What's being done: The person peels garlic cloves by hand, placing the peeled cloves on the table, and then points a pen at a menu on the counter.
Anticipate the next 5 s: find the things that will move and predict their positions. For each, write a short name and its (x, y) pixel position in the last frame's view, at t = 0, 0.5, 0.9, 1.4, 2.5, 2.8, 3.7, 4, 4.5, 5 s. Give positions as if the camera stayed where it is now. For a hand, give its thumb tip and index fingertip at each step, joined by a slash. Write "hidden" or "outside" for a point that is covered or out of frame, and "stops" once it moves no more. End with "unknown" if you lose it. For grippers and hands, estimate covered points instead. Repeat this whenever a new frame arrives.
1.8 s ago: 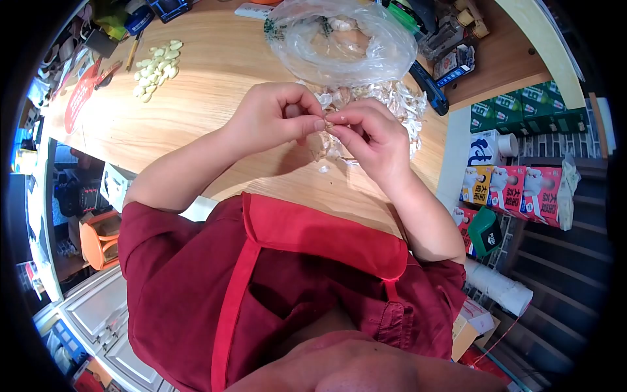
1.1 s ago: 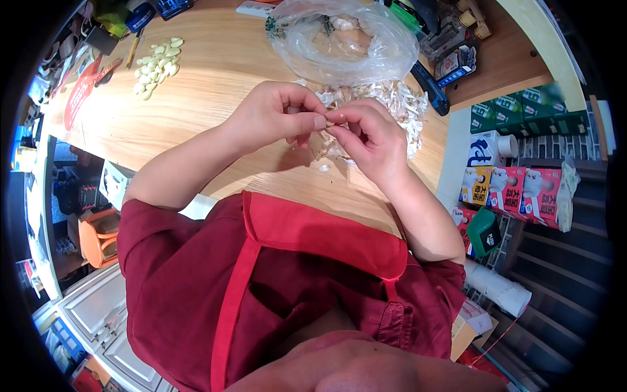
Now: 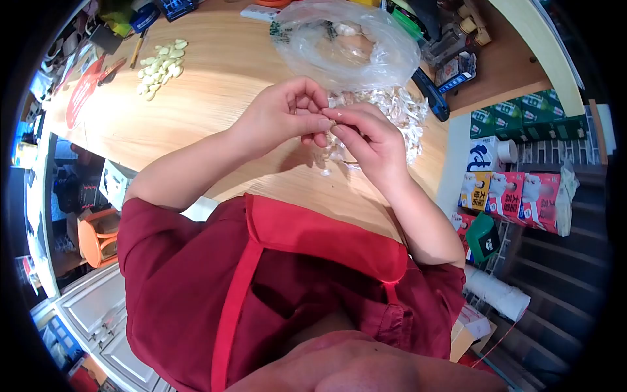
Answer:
small garlic clove: (331, 122) (331, 120) (329, 125) (327, 123) (338, 119) (331, 122) (329, 139) (327, 136) (328, 137) (327, 149)
left hand: (326, 120)/(326, 108) (322, 117)/(326, 119) (322, 122)/(326, 122) (321, 124)/(324, 121) (313, 109)/(318, 116) (327, 126)/(330, 124) (324, 156)/(324, 149) (323, 155)/(321, 148) (324, 155)/(318, 143) (321, 154)/(323, 146)
right hand: (337, 129)/(332, 113) (338, 127)/(330, 109) (336, 131)/(328, 113) (335, 131)/(327, 113) (346, 123)/(345, 114) (338, 126)/(339, 119) (329, 141)/(332, 150) (325, 147)/(334, 146) (329, 144)/(330, 155) (334, 141)/(331, 158)

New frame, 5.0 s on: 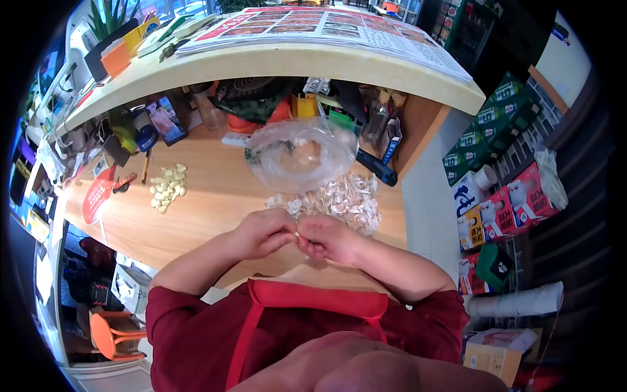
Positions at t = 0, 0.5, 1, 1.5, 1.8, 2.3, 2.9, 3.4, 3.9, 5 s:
small garlic clove: (297, 234) (296, 220) (294, 220) (298, 217) (296, 218) (295, 215) (303, 206) (298, 215) (298, 218) (301, 207)
left hand: (293, 239)/(293, 232) (290, 225)/(288, 220) (284, 214)/(282, 210) (291, 219)/(291, 214) (288, 221)/(286, 217) (286, 220)/(285, 216) (284, 221)/(284, 219) (291, 221)/(290, 215) stops
right hand: (300, 227)/(302, 240) (299, 219)/(299, 221) (299, 220)/(296, 215) (304, 212)/(303, 212) (301, 214)/(300, 213) (298, 221)/(299, 214) (308, 206)/(302, 204) (305, 214)/(302, 211) (302, 224)/(304, 215) (302, 215)/(303, 212)

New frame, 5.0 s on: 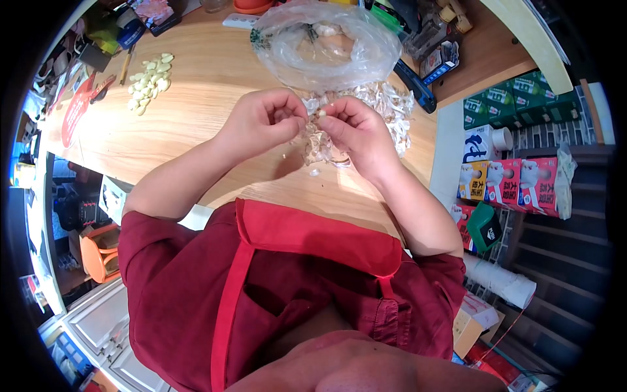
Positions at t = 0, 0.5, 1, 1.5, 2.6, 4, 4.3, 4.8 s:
small garlic clove: (321, 113) (320, 113) (317, 118) (306, 141) (142, 68) hidden hidden hidden
plump garlic clove: hidden hidden hidden hidden hidden (340, 105) (339, 103) (327, 98)
left hand: (300, 124)/(301, 122) (302, 120)/(306, 105) (298, 121)/(299, 109) (300, 103)/(325, 110) (139, 71)/(142, 60) (339, 105)/(326, 92) (337, 108)/(329, 96) (330, 108)/(328, 90)
right hand: (321, 123)/(322, 118) (326, 115)/(316, 119) (324, 121)/(319, 125) (312, 147)/(313, 132) (303, 153)/(304, 151) (340, 116)/(336, 118) (347, 109)/(341, 107) (339, 103)/(335, 100)

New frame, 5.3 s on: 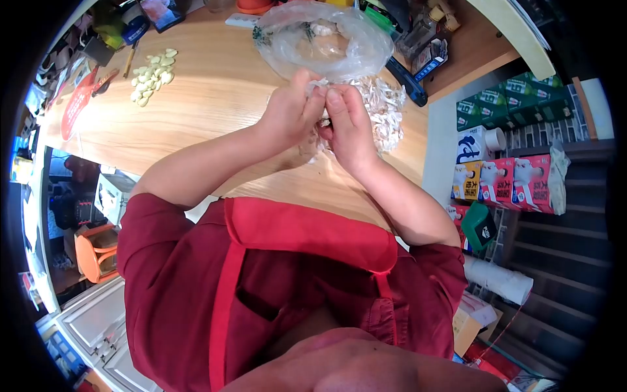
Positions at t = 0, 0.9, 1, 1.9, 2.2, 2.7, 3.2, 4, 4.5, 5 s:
plump garlic clove: (324, 91) (332, 98) (344, 97) (334, 93) (335, 99) (329, 99) (326, 97) (335, 91) (334, 95) (327, 96)
unpeeled garlic clove: (317, 90) (296, 70) (289, 67) (306, 100) (294, 91) (317, 97) (317, 95) (309, 86) (292, 92) (289, 92)
left hand: (321, 89)/(318, 82) (306, 76)/(299, 68) (307, 74)/(297, 59) (317, 116)/(323, 89) (307, 96)/(313, 76) (313, 111)/(331, 88) (317, 103)/(319, 93) (306, 80)/(313, 77) (316, 102)/(317, 102) (317, 101)/(318, 100)
right hand: (333, 94)/(323, 94) (336, 97)/(327, 83) (349, 95)/(339, 78) (330, 107)/(328, 82) (339, 108)/(340, 67) (331, 109)/(331, 76) (327, 108)/(330, 96) (346, 93)/(336, 82) (330, 109)/(337, 90) (330, 108)/(333, 93)

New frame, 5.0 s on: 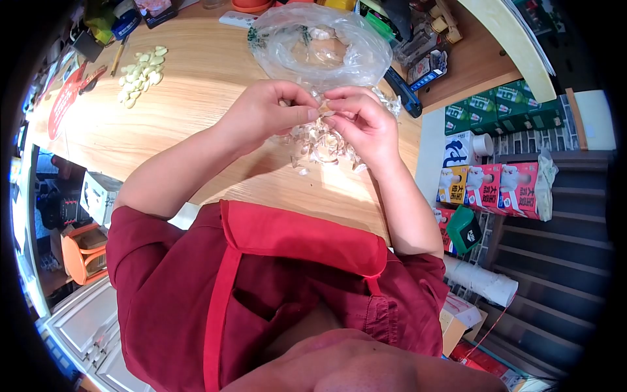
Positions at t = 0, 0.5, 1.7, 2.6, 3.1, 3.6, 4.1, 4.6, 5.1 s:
plump garlic clove: (325, 109) (316, 118) (326, 111) (322, 110) (349, 96) (322, 107) (320, 110) (320, 111) (331, 102)
left hand: (315, 114)/(315, 112) (307, 119)/(308, 114) (313, 109)/(312, 100) (311, 111)/(312, 105) (300, 100)/(299, 96) (312, 111)/(312, 105) (307, 114)/(310, 108) (303, 110)/(305, 108) (301, 103)/(301, 100)
right hand: (328, 121)/(332, 106) (321, 127)/(325, 115) (339, 109)/(329, 99) (324, 115)/(323, 103) (353, 101)/(347, 84) (325, 119)/(323, 96) (325, 119)/(322, 98) (317, 123)/(318, 103) (329, 111)/(325, 90)

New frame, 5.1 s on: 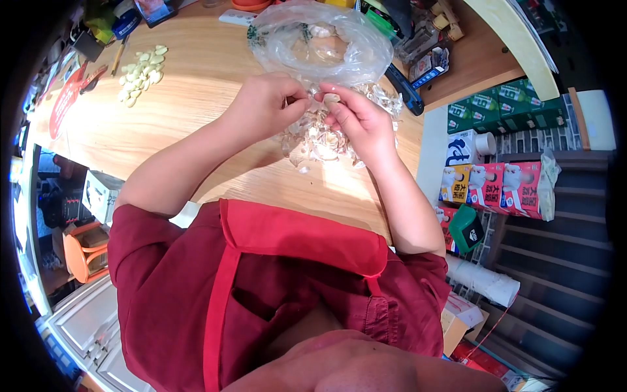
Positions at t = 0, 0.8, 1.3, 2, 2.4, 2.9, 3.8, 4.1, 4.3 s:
plump garlic clove: (331, 99) (321, 111) (320, 115) (318, 110) (342, 102) (322, 112) (316, 117) (322, 114) (322, 116)
unpeeled garlic clove: (286, 102) (287, 103) (288, 106) (289, 105) (277, 87) (286, 104) stops
left hand: (301, 101)/(300, 98) (303, 108)/(302, 100) (306, 116)/(306, 109) (306, 107)/(303, 101) (295, 91)/(290, 87) (309, 115)/(311, 105) (303, 113)/(307, 107) (314, 115)/(309, 110) (312, 115)/(307, 111)
right hand: (329, 108)/(325, 87) (324, 119)/(328, 107) (322, 123)/(324, 111) (324, 117)/(325, 103) (343, 112)/(343, 92) (323, 119)/(328, 105) (321, 126)/(324, 112) (322, 122)/(328, 107) (322, 123)/(328, 108)

